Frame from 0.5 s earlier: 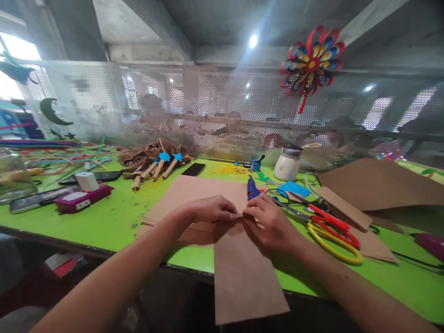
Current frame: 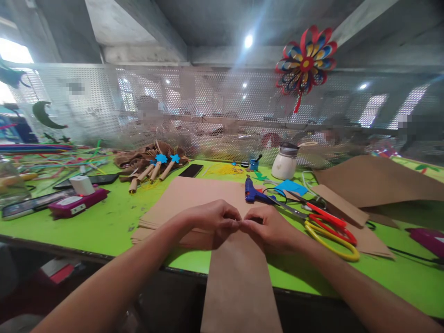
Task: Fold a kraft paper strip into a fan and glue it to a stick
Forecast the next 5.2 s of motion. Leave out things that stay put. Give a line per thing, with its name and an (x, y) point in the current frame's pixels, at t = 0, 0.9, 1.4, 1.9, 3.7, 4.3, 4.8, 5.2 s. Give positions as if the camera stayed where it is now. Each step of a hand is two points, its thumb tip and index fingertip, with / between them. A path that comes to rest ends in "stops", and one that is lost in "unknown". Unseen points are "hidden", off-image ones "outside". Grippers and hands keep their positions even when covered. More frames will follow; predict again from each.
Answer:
kraft paper strip: (240, 281) (246, 258) (249, 261) (247, 273) (242, 258) (256, 266) (245, 259) (247, 261)
left hand: (239, 227)/(241, 230) (236, 217)/(233, 221) (239, 219)/(238, 222) (238, 234)/(235, 236) (238, 200)/(243, 204) (242, 219)/(245, 222) (238, 217)/(239, 219) (240, 217)/(242, 218)
right hand: (243, 223)/(247, 232) (262, 199)/(264, 206) (249, 213)/(247, 221) (247, 230)/(256, 240) (258, 217)/(248, 223) (246, 216)/(246, 221) (249, 218)/(247, 220) (246, 219)/(245, 221)

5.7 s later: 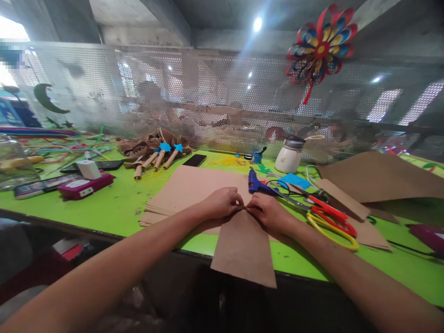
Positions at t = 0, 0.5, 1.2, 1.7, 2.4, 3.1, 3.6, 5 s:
kraft paper strip: (244, 247) (243, 246) (245, 243) (244, 245) (242, 246) (245, 246) (253, 251) (258, 253)
left hand: (242, 207)/(243, 208) (241, 208)/(242, 210) (228, 211)/(241, 213) (235, 211)/(241, 213) (243, 198)/(231, 210) (246, 205)/(239, 213) (248, 205)/(245, 212) (245, 214)/(246, 216)
right hand: (248, 208)/(248, 212) (249, 209)/(248, 213) (257, 211)/(252, 215) (258, 217)/(256, 218) (254, 215)/(248, 213) (253, 205)/(246, 199) (252, 199)/(255, 206) (257, 203)/(264, 212)

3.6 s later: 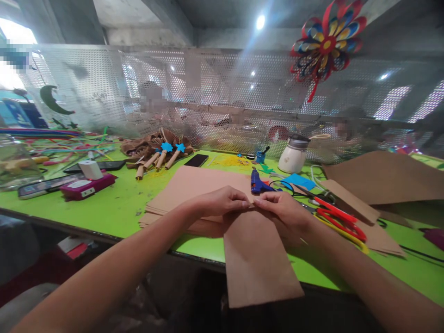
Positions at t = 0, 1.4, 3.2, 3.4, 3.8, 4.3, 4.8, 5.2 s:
kraft paper strip: (257, 255) (261, 258) (222, 232) (240, 232) (251, 251) (251, 245) (251, 246) (253, 241)
left hand: (251, 207)/(248, 214) (248, 216)/(249, 218) unknown
right hand: (255, 201)/(258, 208) (261, 205)/(268, 215) (268, 212)/(260, 209) (264, 201)/(258, 206) (255, 212)/(251, 215) (251, 209)/(252, 212) (250, 211)/(250, 212) (255, 211)/(251, 215)

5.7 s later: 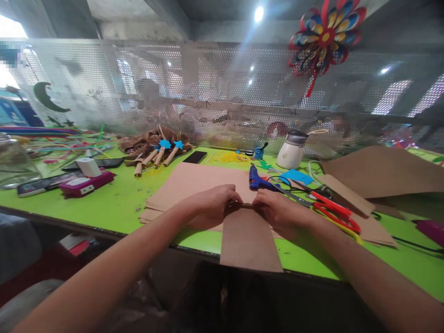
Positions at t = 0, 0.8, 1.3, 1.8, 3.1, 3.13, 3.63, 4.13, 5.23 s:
kraft paper strip: (248, 237) (241, 235) (237, 234) (247, 240) (253, 240) (253, 241) (269, 260) (228, 231) (242, 240)
left hand: (230, 211)/(242, 209) (242, 191)/(237, 200) (241, 201)/(237, 207) (247, 204)/(243, 210) (240, 205)/(238, 209) (239, 205)/(236, 209) (246, 221)/(246, 223) (239, 186)/(242, 187) (241, 207)/(238, 207)
right hand: (259, 209)/(256, 213) (253, 209)/(252, 211) (251, 204)/(248, 204) (251, 202)/(252, 211) (264, 202)/(269, 210) (265, 201)/(270, 210) (266, 224)/(247, 218) (257, 206)/(252, 209) (245, 208)/(246, 210)

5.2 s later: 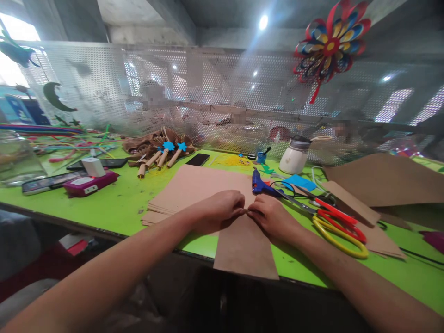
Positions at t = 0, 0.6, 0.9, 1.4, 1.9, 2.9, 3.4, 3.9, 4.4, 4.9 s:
kraft paper strip: (245, 246) (247, 233) (246, 232) (244, 243) (240, 248) (242, 240) (251, 235) (258, 233) (262, 233) (267, 233)
left hand: (245, 211)/(242, 211) (232, 214)/(238, 213) (224, 214)/(237, 215) (222, 217)/(236, 215) (223, 214)/(235, 215) (247, 206)/(243, 213) (251, 203)/(253, 206) (255, 200)/(256, 205) (256, 205)/(260, 205) (255, 205)/(257, 208)
right hand: (249, 213)/(249, 215) (252, 214)/(254, 218) (258, 216)/(254, 219) (258, 220)/(255, 220) (253, 218)/(253, 219) (256, 210)/(248, 206) (257, 200)/(254, 206) (266, 190)/(260, 199) (263, 193)/(259, 198) (267, 188)/(261, 198)

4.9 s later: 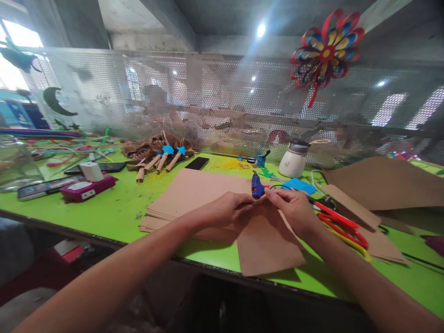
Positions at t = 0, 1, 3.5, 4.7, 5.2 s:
kraft paper strip: (267, 239) (267, 240) (246, 233) (248, 245) (249, 233)
left hand: (255, 210)/(258, 213) (255, 209)/(253, 214) (245, 191)/(247, 199) (246, 215)/(247, 215) (237, 213)/(244, 213)
right hand: (267, 192)/(261, 202) (263, 198)/(263, 202) (264, 206)/(259, 212) (250, 216)/(249, 218) (257, 217)/(256, 221)

